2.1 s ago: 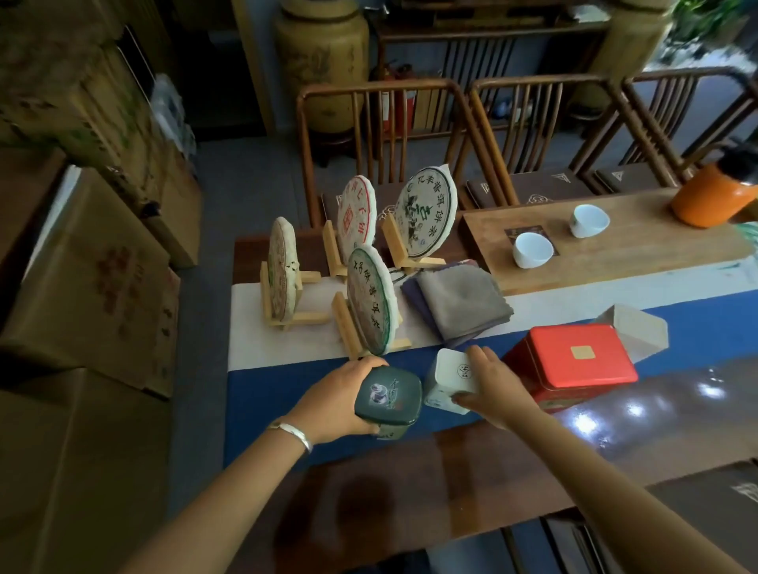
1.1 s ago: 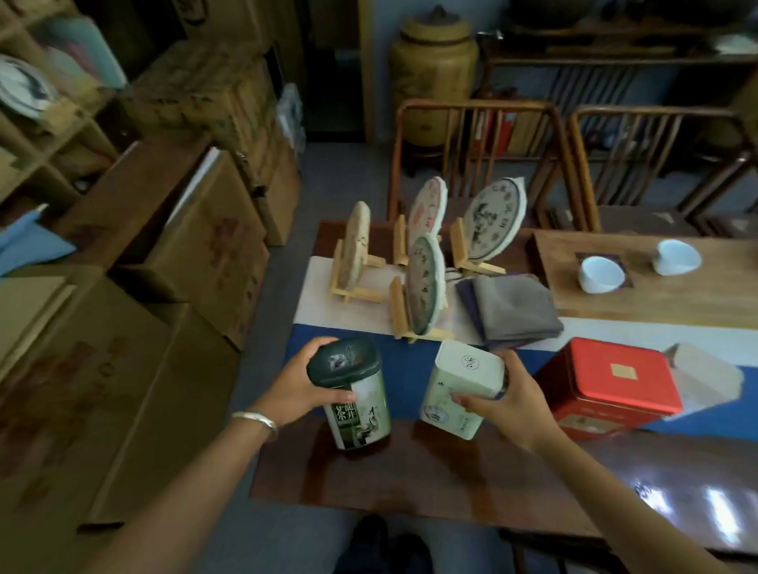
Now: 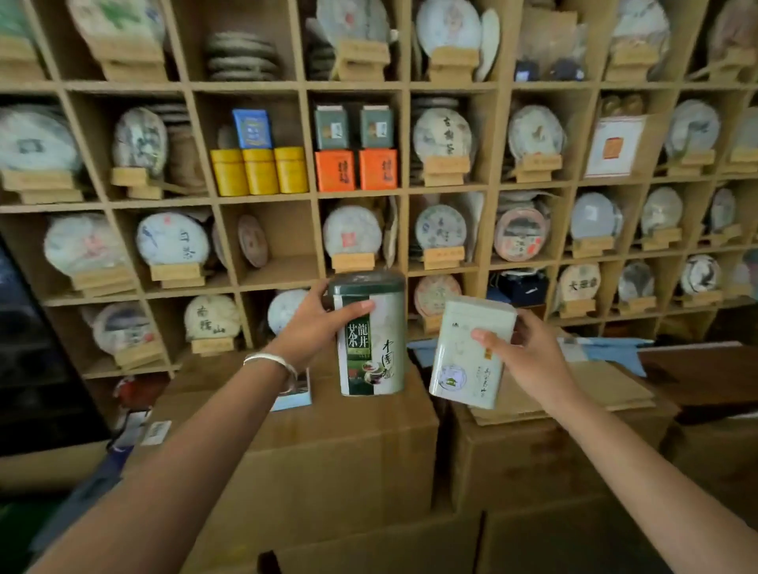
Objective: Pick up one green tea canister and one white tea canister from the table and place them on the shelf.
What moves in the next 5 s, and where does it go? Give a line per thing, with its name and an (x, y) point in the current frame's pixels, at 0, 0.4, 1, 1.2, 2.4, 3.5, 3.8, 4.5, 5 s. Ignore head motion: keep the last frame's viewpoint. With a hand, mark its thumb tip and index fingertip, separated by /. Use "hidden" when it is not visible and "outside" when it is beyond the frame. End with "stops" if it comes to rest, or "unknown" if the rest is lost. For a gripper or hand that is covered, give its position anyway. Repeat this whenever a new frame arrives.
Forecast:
green tea canister: (370, 334) (222, 260) (174, 123) (172, 90) (150, 102) (223, 44) (239, 28) (253, 40) (249, 41)
pale greenish-white tea canister: (473, 352) (314, 264) (247, 118) (238, 68) (214, 50) (198, 45) stops
left hand: (375, 307)/(355, 286) (217, 224)/(204, 218) (161, 82)/(161, 86) (157, 49)/(160, 56) (132, 62)/(146, 70) (185, 2)/(186, 4) (230, 65)/(218, 46) (248, 72)/(235, 63) (241, 71)/(230, 64)
right hand: (475, 334)/(491, 314) (306, 242)/(321, 228) (239, 90)/(250, 88) (230, 39)/(245, 42) (202, 23)/(219, 31) (223, 52)/(240, 43) (236, 37)/(256, 28) (254, 48)/(274, 44) (260, 69)/(271, 60)

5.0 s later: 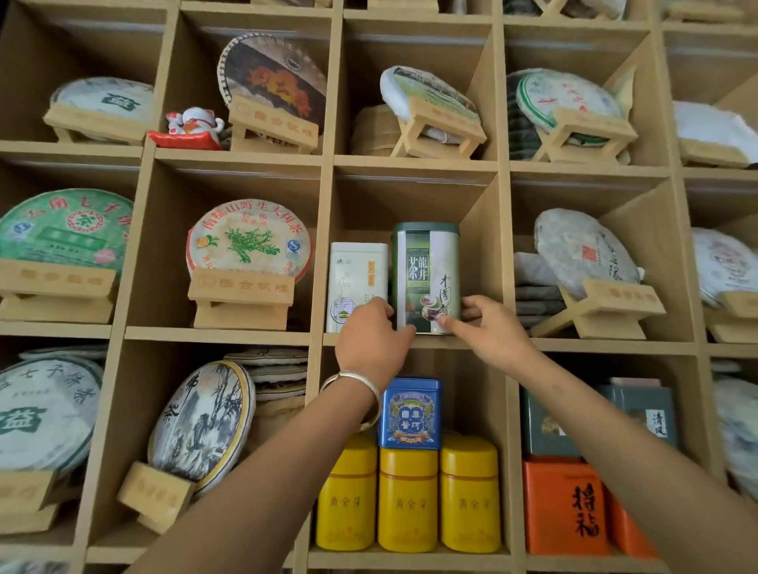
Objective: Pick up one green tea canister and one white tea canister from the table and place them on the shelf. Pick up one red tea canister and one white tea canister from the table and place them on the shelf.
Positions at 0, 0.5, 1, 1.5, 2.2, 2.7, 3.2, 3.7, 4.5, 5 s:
left hand: (409, 321)/(390, 309) (400, 343)/(392, 295) (408, 346)/(398, 299) (411, 350)/(397, 300) (405, 363)/(408, 319) (407, 363)/(407, 319) (410, 365)/(408, 318) (406, 375)/(409, 329) outside/(594, 528) unknown
right hand: (437, 317)/(450, 303) (434, 317)/(444, 304) (432, 315)/(442, 304) (432, 315)/(444, 306) (441, 338)/(444, 306) (439, 339)/(444, 305) (438, 343)/(443, 308) (435, 347)/(440, 312) (663, 561)/(665, 505) unknown

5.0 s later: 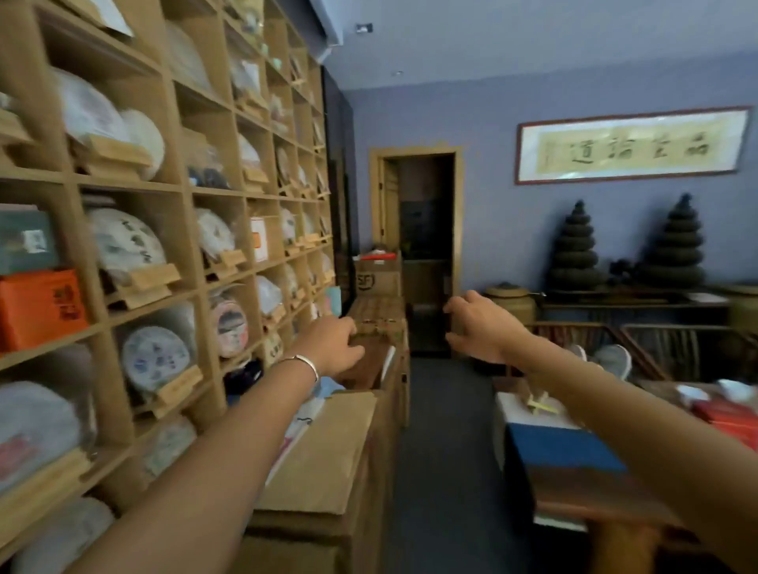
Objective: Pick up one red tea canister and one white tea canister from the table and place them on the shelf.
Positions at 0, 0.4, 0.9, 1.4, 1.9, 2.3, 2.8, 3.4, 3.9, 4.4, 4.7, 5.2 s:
red tea canister: (730, 423) (730, 423) (730, 423) (730, 423) (730, 423) (730, 420) (729, 422) (684, 403) (601, 393) (556, 513) outside outside
pinkish-white tea canister: hidden outside outside outside outside outside outside (729, 394) (632, 378) (549, 439) (460, 499) (161, 527)
left hand: (362, 344)/(351, 338) (603, 372)/(590, 357) (728, 396)/(710, 384) (733, 401)/(709, 376) (741, 423)/(716, 384) (739, 428)/(715, 397) (738, 429)/(713, 398) (690, 400)/(662, 374) (608, 381)/(566, 354) (573, 493)/(497, 454) outside outside
right hand: (442, 335)/(445, 309) (720, 379)/(725, 350) outside outside outside outside outside (735, 394)/(724, 371) (628, 383)/(603, 356) (519, 446)/(476, 402) (416, 509)/(371, 457) (120, 549)/(63, 495)

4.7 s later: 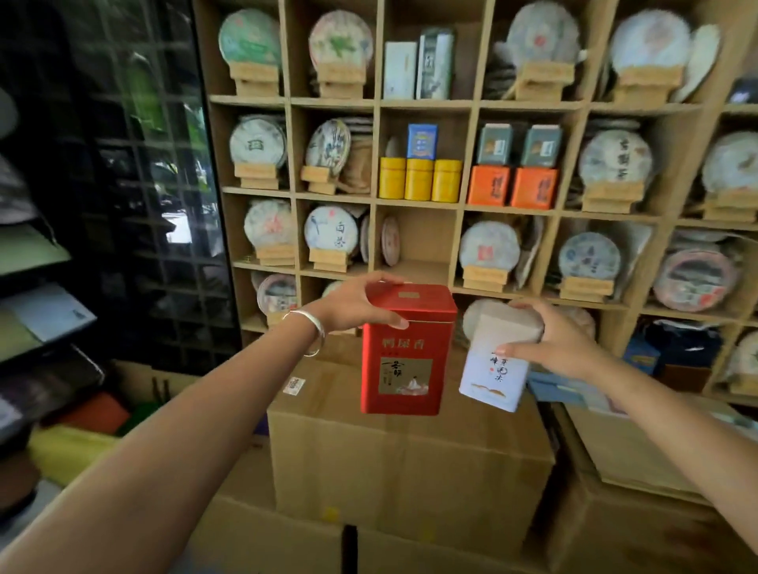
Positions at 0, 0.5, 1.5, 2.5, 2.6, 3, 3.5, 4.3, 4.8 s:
red tea canister: (406, 349) (388, 279) (358, 283) (348, 294) (350, 292) (377, 282) (419, 269) (427, 261) (427, 260)
pinkish-white tea canister: (500, 356) (447, 271) (400, 249) (388, 254) (389, 253) (389, 237) stops
left hand: (403, 325)/(404, 285) (386, 260)/(386, 236) (355, 263)/(359, 247) (346, 274)/(349, 258) (349, 272)/(352, 256) (374, 263)/(379, 247) (417, 248)/(424, 231) (413, 269)/(407, 260) (410, 265)/(403, 261)
right hand: (496, 353)/(509, 308) (443, 272)/(450, 246) (398, 253)/(404, 234) (386, 256)/(393, 237) (386, 253)/(396, 234) (413, 249)/(418, 244) (419, 271)/(436, 253) (424, 259)/(440, 245) (423, 254)/(434, 248)

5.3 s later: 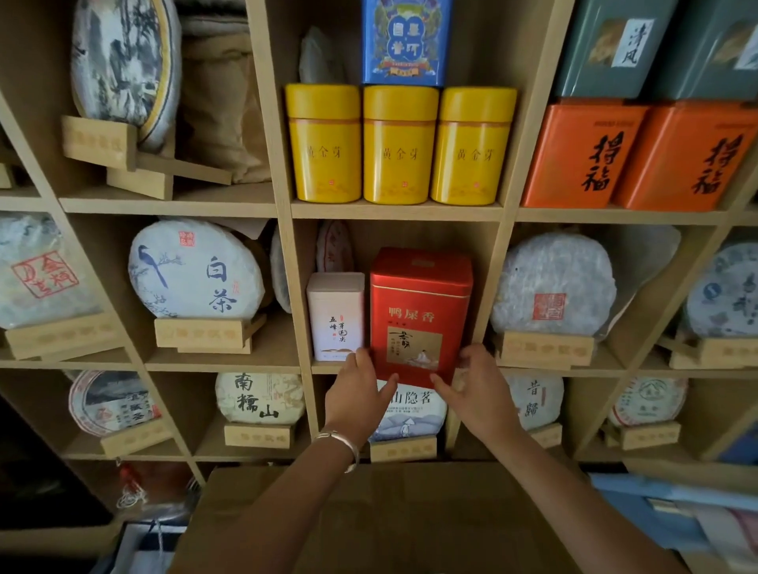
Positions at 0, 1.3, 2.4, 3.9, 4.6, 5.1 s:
left hand: (394, 370)/(368, 357) (392, 365)/(372, 362) (390, 364)/(374, 366) (383, 368)/(370, 355) (340, 302)/(357, 273) (344, 306)/(364, 272)
right hand: (430, 375)/(455, 356) (441, 367)/(447, 373) (440, 367)/(443, 367) (442, 373)/(447, 360) (349, 392)/(361, 375) (350, 369)/(358, 355)

